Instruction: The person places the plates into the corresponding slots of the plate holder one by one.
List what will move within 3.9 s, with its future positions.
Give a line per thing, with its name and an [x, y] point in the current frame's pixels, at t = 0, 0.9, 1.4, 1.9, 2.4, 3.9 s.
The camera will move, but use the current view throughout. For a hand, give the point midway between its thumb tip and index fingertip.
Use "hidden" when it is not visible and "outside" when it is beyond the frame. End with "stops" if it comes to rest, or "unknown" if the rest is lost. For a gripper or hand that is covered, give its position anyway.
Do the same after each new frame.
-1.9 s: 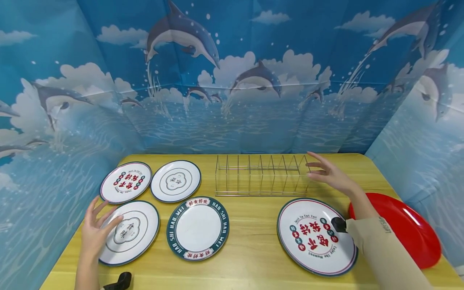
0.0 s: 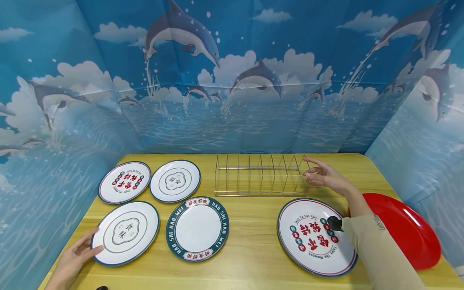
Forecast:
large white plate with floral emblem: [125, 233] [124, 229] [123, 212] [149, 180] [192, 161] [281, 156]
left hand: [111, 235] [103, 231] [102, 215] [130, 185] [176, 161] [281, 143]

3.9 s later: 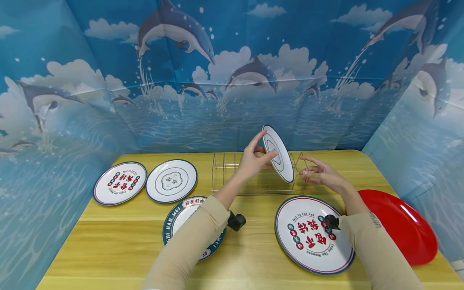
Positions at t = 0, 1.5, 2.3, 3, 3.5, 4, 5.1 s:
large white plate with floral emblem: [278, 153] [287, 163] stops
left hand: [278, 140] [302, 157] [297, 160] [242, 174] [211, 191] [177, 202] [181, 225]

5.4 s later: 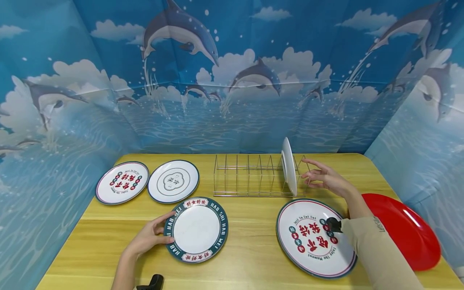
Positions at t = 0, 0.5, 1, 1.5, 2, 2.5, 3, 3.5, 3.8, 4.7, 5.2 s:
plate with dark green lettered rim: [196, 230] [197, 228] [198, 227] [201, 221] [213, 196] [239, 173] [259, 162] [269, 158] [275, 159] [277, 165] [276, 166]
left hand: [183, 226] [181, 222] [182, 217] [185, 210] [197, 187] [226, 164] [252, 153] [271, 149] [282, 149] [290, 158] [291, 161]

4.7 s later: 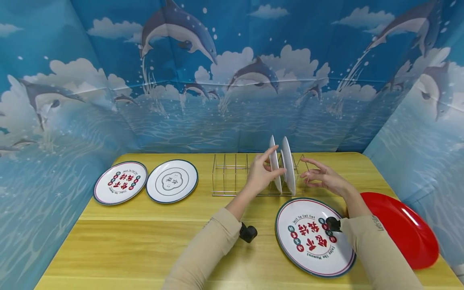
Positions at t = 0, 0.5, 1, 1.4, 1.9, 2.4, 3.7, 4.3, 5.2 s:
left hand: [289, 157] [290, 159] [286, 161] [260, 163] [211, 169] [175, 181] [163, 192] [166, 191] [167, 192]

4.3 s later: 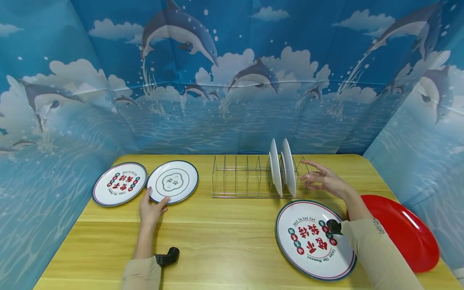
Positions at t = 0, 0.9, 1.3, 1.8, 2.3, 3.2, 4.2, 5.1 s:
small white plate with floral emblem: [173, 182] [176, 183] [178, 183] [177, 178] [172, 156] [227, 150] [259, 157] [263, 166]
left hand: [166, 192] [167, 193] [170, 192] [167, 180] [164, 159] [219, 151] [263, 154] [277, 164]

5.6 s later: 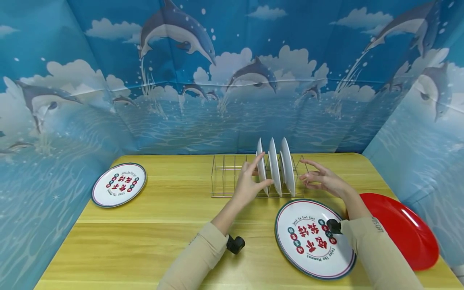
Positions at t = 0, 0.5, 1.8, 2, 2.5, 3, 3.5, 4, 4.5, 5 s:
small white plate with red characters: [119, 184] [119, 184] [119, 184] [119, 184] [119, 184] [118, 185] [119, 185] [122, 186] [123, 187] [130, 182]
left hand: [276, 166] [258, 159] [140, 193] [132, 198] [114, 200] [111, 198] [114, 202] [114, 203] [115, 200] [121, 191]

